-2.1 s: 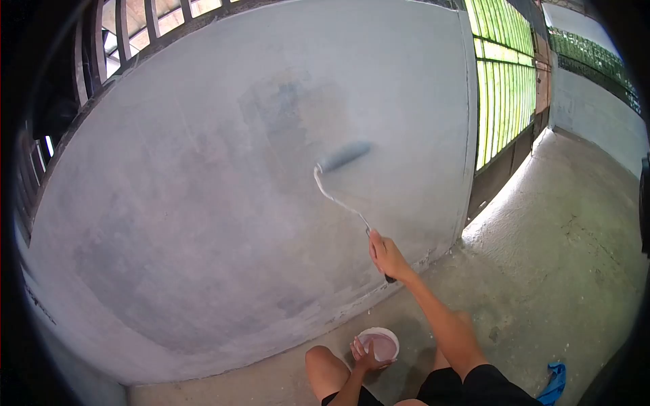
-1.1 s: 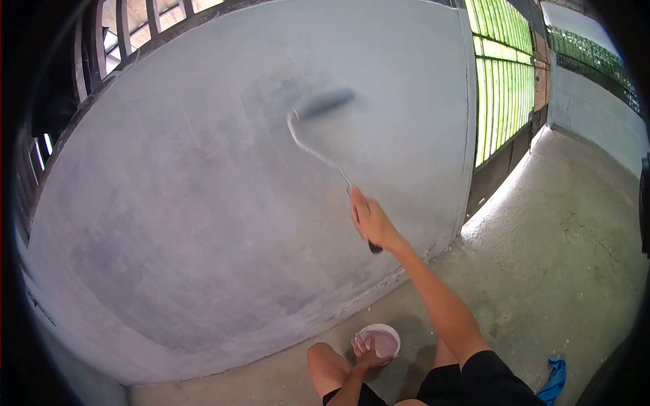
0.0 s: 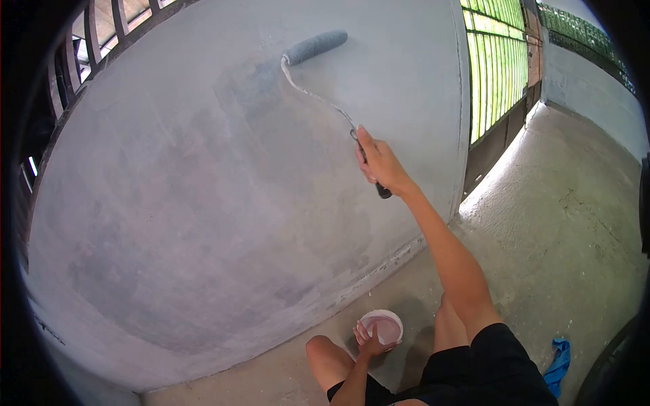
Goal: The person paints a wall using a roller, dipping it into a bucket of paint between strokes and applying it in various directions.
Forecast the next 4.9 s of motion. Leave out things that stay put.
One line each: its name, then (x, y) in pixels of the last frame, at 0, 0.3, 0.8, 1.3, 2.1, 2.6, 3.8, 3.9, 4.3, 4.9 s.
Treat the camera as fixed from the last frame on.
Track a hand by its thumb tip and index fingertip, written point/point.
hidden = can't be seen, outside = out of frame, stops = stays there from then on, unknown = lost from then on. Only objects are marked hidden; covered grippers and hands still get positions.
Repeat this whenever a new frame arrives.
paint roller with blue sleeve and black handle: (315, 47) (355, 163) (346, 50) (380, 192) (366, 82) (378, 227) (368, 202) (375, 231) (377, 222) (378, 244)
right hand: (362, 131)/(366, 165) (378, 231)/(377, 255) (379, 130)/(377, 164) (403, 247)/(401, 269) (391, 162)/(390, 189) (401, 274)/(403, 290) (389, 260)/(391, 270) (396, 280)/(400, 292) (399, 273)/(403, 292) (405, 284)/(412, 302)

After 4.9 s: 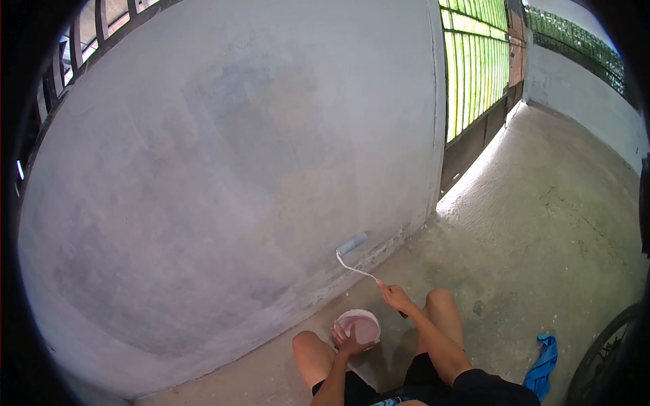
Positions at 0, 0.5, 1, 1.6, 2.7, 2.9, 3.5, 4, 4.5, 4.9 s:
paint roller with blue sleeve and black handle: (351, 244) (351, 261) (361, 209) (358, 238) (361, 249) (356, 237) (361, 70) (345, 60) (351, 64) (360, 107)
right hand: (380, 284)/(388, 301) (374, 290)/(382, 306) (384, 261)/(387, 280) (383, 279)/(389, 294) (383, 271)/(394, 285) (384, 269)/(394, 285) (398, 153)/(389, 162) (383, 134)/(388, 153) (378, 141)/(381, 163) (388, 173)/(393, 194)

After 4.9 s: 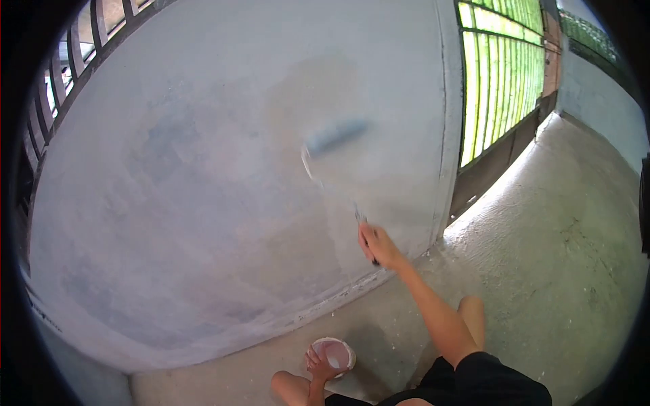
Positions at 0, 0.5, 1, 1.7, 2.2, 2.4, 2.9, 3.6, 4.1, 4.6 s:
paint roller with blue sleeve and black handle: (336, 137) (322, 91) (353, 215) (350, 214) (326, 149) (347, 220) (336, 172) (345, 195) (357, 235) (358, 260)
small white paint bucket: (332, 357) (335, 354) (353, 346) (353, 347) (353, 346) (353, 346) (353, 346) (352, 346) hidden hidden
left hand: (350, 371)/(322, 346) (352, 365)/(326, 340) (370, 360)/(347, 334) (373, 361)/(346, 334) unknown
right hand: (362, 223)/(367, 246) (360, 193)/(365, 222) (373, 280)/(376, 298) (372, 279)/(378, 294) (348, 239)/(357, 258) (364, 284)/(370, 297) (359, 251)/(364, 270) (368, 263)/(370, 283) (379, 291)/(383, 306) (376, 307)/(381, 322)

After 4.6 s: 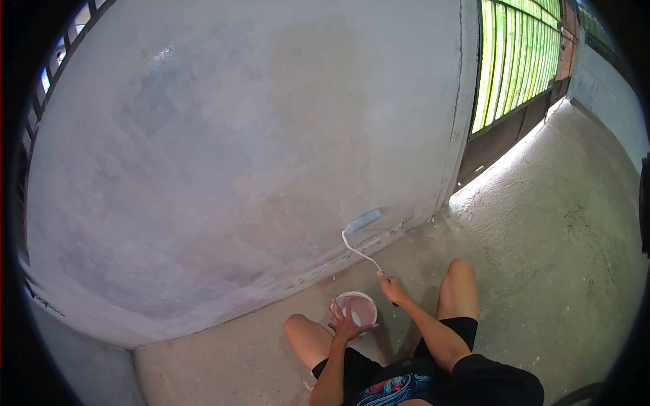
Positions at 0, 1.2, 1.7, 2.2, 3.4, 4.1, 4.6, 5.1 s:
paint roller with blue sleeve and black handle: (363, 221) (354, 215) (358, 221) (364, 225) (383, 98) (379, 112) (367, 46) (375, 139)
right hand: (379, 272)/(384, 287) (371, 273)/(378, 287) (374, 277)/(380, 296) (383, 275)/(389, 295) (397, 180)/(398, 195) (390, 189)/(394, 209) (399, 145)/(408, 152) (392, 211)/(398, 214)

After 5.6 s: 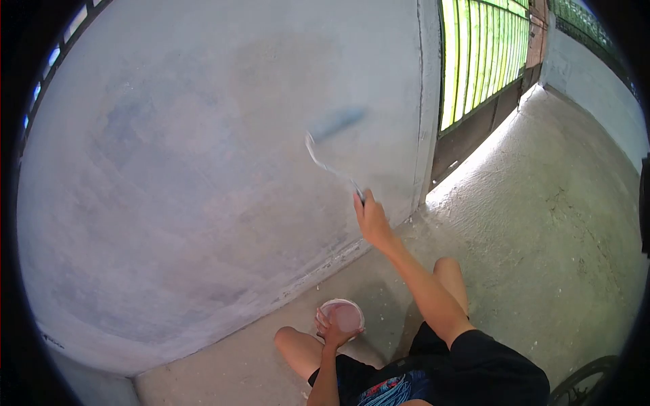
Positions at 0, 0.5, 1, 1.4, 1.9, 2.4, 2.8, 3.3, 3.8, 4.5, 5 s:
paint roller with blue sleeve and black handle: (336, 124) (345, 141) (355, 206) (346, 167) (354, 202) (354, 221) (356, 201) (354, 219) (355, 226) (335, 23) (361, 198)
right hand: (354, 197)/(362, 199) (358, 212)/(364, 217) (377, 258)/(381, 259) (362, 227)/(369, 226) (372, 253)/(377, 252) (370, 264)/(374, 263) (366, 249)/(370, 248) (370, 264)/(373, 264) (371, 267)/(373, 267) (365, 105)/(372, 116) (382, 247)/(387, 247)

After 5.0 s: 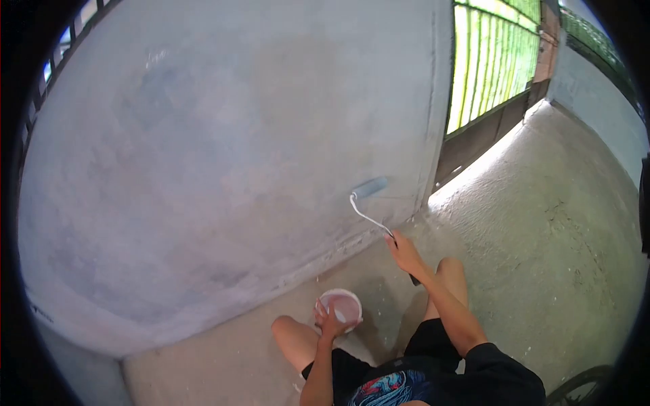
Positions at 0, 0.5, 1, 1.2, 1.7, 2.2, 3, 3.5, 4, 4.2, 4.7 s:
paint roller with blue sleeve and black handle: (370, 188) (337, 300) (327, 311) (326, 311) (320, 307) (325, 297) (389, 74) (393, 5) (395, 7) (391, 35) (393, 16)
small white paint bucket: (338, 310) (339, 311) (339, 309) (336, 309) (335, 307) (336, 307) (385, 280) (390, 278) stops
left hand: (358, 323)/(330, 298) (316, 317)/(320, 317) (315, 313)/(320, 312) (316, 313)/(319, 310) (313, 310)/(316, 307) (313, 309)/(316, 307) (368, 292)/(369, 292) (373, 289)/(371, 290) (409, 279)/(381, 266) (415, 285)/(381, 268) (413, 285)/(379, 269)
right hand: (386, 236)/(391, 237) (387, 318)/(382, 307) (366, 317)/(355, 308) (360, 320)/(355, 312) (365, 326)/(358, 314) (389, 320)/(388, 311) (475, 154)/(470, 151) (463, 99)/(465, 81) (449, 102)/(435, 97) (442, 130)/(431, 124) (442, 111)/(430, 103)

